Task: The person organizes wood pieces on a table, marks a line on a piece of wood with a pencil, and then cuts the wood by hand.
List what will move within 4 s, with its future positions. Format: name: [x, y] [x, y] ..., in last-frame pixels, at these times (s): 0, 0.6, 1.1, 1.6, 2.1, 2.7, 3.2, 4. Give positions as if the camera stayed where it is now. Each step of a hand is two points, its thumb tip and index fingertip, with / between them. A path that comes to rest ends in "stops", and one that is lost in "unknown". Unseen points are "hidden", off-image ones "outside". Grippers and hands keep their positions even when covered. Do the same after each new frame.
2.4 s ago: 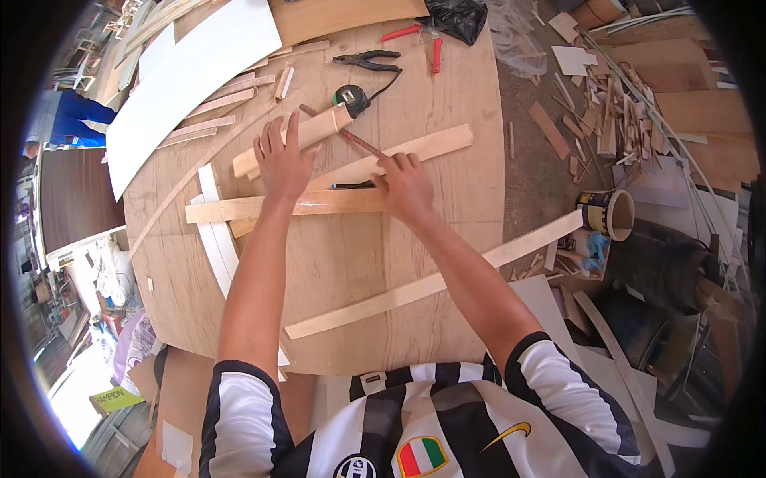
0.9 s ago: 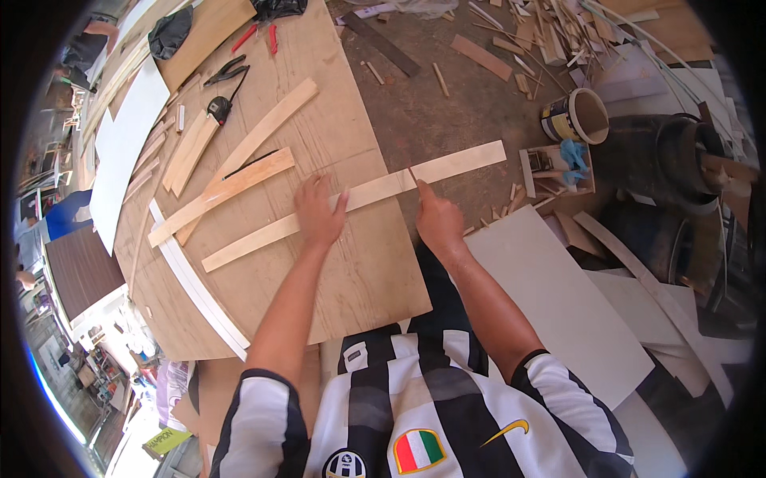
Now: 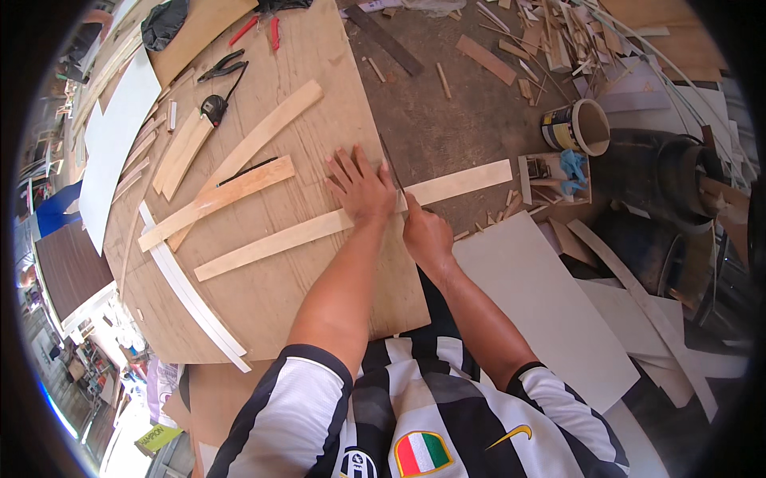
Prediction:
thin hacksaw blade: [397, 182] [401, 191] [403, 195] [402, 195] [398, 191] [406, 201] stops
right hand: [414, 221]/[412, 194] [410, 227]/[412, 195] [409, 227]/[413, 199] [411, 230]/[411, 201] [409, 227]/[410, 198] [420, 249]/[415, 212] [412, 242]/[411, 208] [413, 234]/[410, 202]

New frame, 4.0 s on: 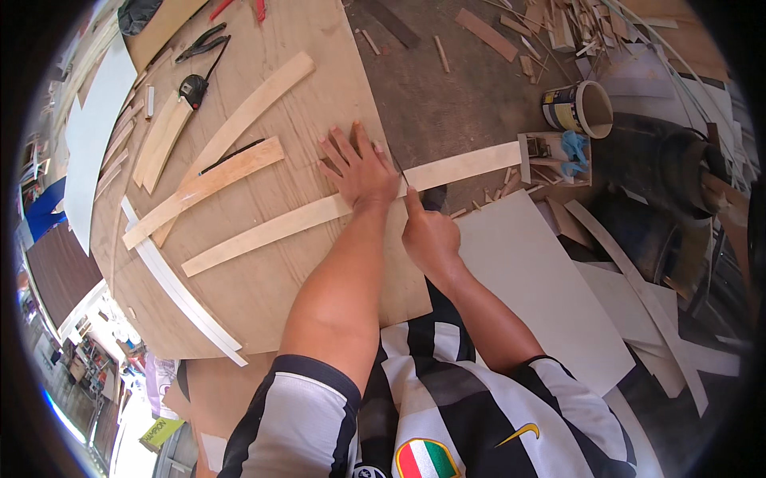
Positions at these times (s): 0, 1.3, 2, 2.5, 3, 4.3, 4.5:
right hand: [414, 219]/[411, 184] [414, 203]/[408, 173] [413, 202]/[409, 171] [410, 201]/[408, 166] [414, 204]/[413, 173] [416, 219]/[414, 187] [418, 230]/[414, 195]

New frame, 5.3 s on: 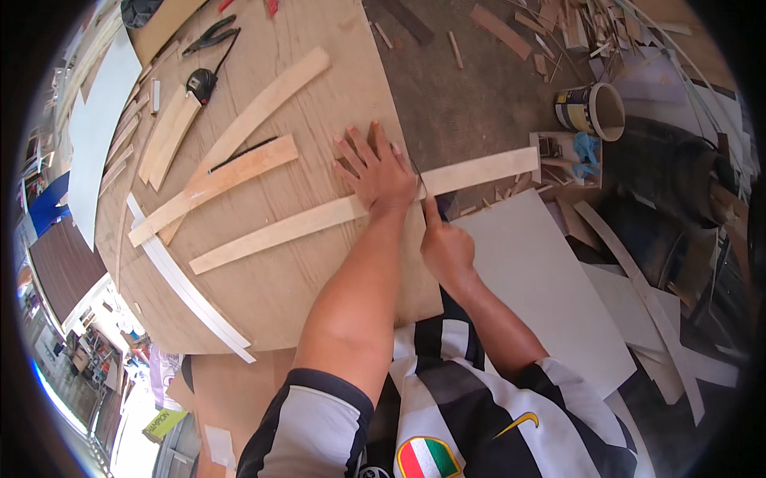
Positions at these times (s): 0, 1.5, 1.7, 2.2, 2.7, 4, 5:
thin hacksaw blade: [424, 186] [418, 172] [418, 170] [419, 172] [423, 181] [422, 187] [422, 174]
right hand: [431, 232]/[433, 197] [432, 201]/[433, 186] [431, 204]/[428, 184] [434, 215]/[434, 194] [434, 227]/[436, 196] [434, 235]/[431, 201] [430, 209]/[428, 179]

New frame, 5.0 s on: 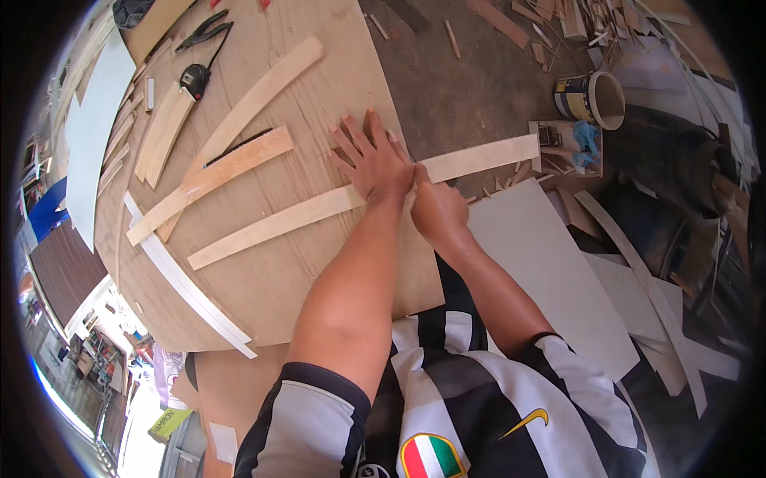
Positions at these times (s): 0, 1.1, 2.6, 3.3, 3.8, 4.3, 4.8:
right hand: [425, 199]/[422, 169] [427, 198]/[426, 169] [426, 210]/[422, 178] [428, 214]/[426, 184] [428, 215]/[427, 181] [427, 209]/[424, 177] [428, 203]/[425, 183]

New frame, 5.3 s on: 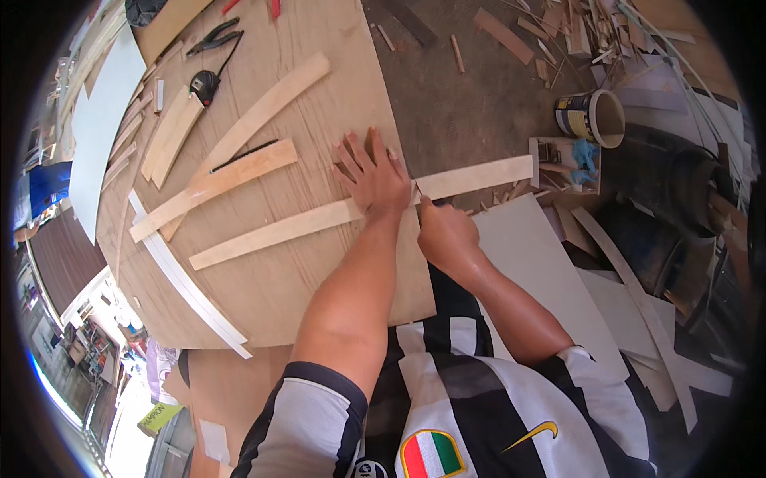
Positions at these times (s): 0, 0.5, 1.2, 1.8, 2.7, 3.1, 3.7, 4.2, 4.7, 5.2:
long pale wood strip: [358, 208] [356, 210] [358, 209] [360, 208] hidden hidden [355, 208] [340, 207] [341, 229] [349, 237]
thin hacksaw blade: [419, 190] [419, 191] [417, 181] [418, 182] [421, 190] [417, 183] [417, 184] [417, 183] [437, 209] [442, 217]
right hand: [429, 218]/[427, 206] [429, 217]/[429, 205] [429, 215]/[428, 200] [432, 214]/[426, 188] [434, 221]/[429, 196] [431, 217]/[430, 210] [427, 222]/[427, 200] [433, 207]/[429, 188] [444, 227]/[440, 207] [442, 238]/[442, 210]

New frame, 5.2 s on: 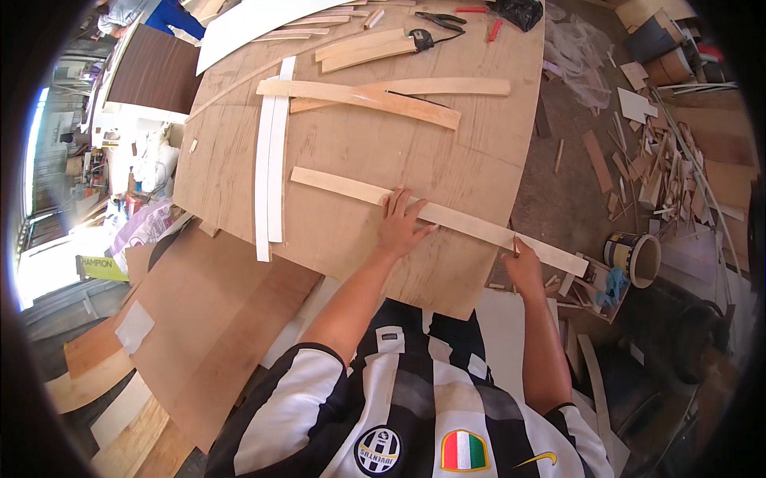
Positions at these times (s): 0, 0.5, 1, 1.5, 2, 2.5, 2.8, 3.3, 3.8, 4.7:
long pale wood strip: [439, 215] [434, 225] [433, 231] [441, 232] [437, 234] [441, 232] [440, 235] [447, 234] stops
thin hacksaw blade: [515, 241] [503, 252] [499, 254] [501, 249] [495, 254] [496, 254] [492, 259] [495, 252] [489, 259] [496, 246]
left hand: [433, 228]/[424, 202] [422, 234]/[409, 210] [450, 228]/[441, 207] [493, 222]/[490, 195] [490, 222]/[487, 194] stops
right hand: [508, 256]/[516, 238] [498, 266]/[502, 244] [498, 265]/[509, 253] [496, 276]/[505, 257] [486, 285]/[498, 263] [485, 283]/[500, 261] [483, 288]/[496, 266] [483, 282]/[496, 262] [480, 292]/[492, 269] [491, 276]/[496, 259]

